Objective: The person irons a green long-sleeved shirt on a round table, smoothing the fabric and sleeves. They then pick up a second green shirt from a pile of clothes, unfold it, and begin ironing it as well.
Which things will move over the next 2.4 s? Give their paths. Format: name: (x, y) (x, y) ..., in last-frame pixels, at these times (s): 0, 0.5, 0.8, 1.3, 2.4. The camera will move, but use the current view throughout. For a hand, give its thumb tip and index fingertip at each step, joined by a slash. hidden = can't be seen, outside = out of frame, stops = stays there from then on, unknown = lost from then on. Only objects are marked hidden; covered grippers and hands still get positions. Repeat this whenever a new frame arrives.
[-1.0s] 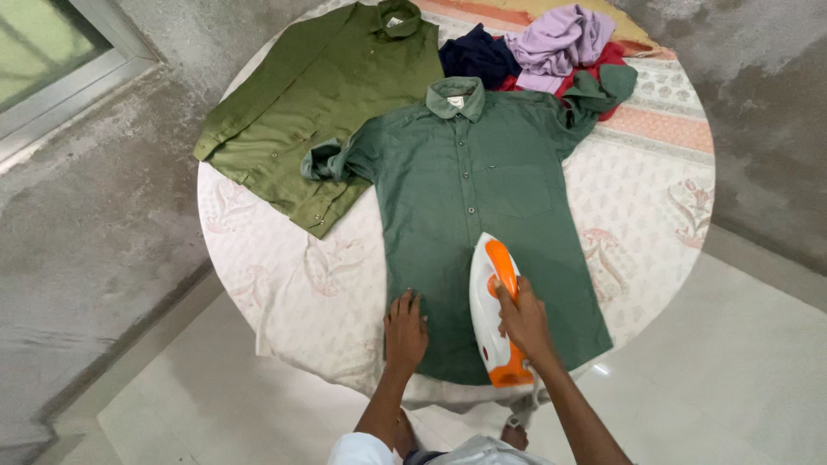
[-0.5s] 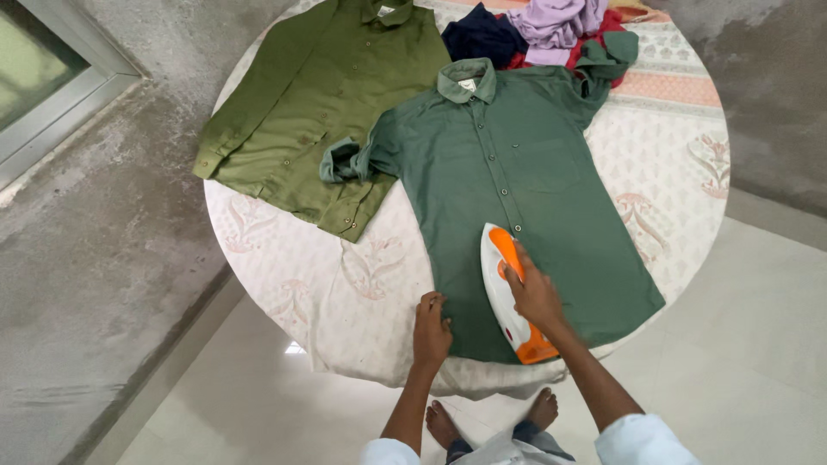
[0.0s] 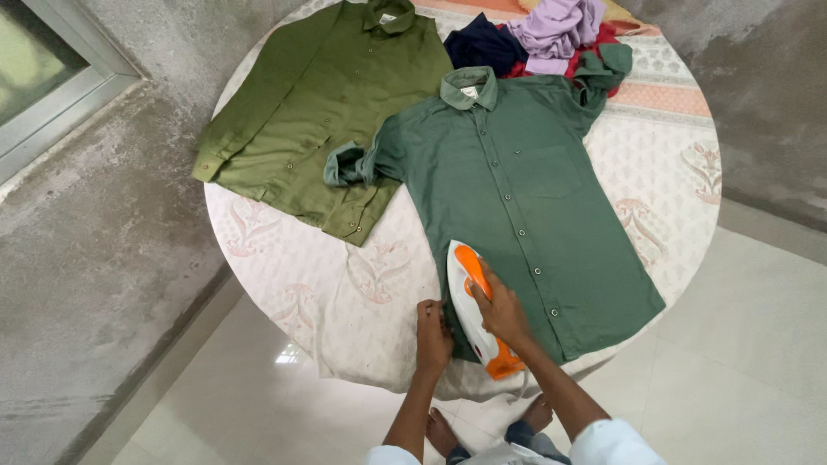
orange and white iron: (479, 310) (477, 332) (470, 305) (503, 328) (469, 249)
left hand: (443, 330)/(444, 302) (440, 335)/(441, 297) (437, 338)/(440, 298) (443, 339)/(443, 299) (425, 264)/(425, 235)
right hand: (471, 282)/(482, 256) (469, 309)/(479, 282) (462, 275)/(474, 248) (500, 302)/(512, 278) (458, 229)/(464, 202)

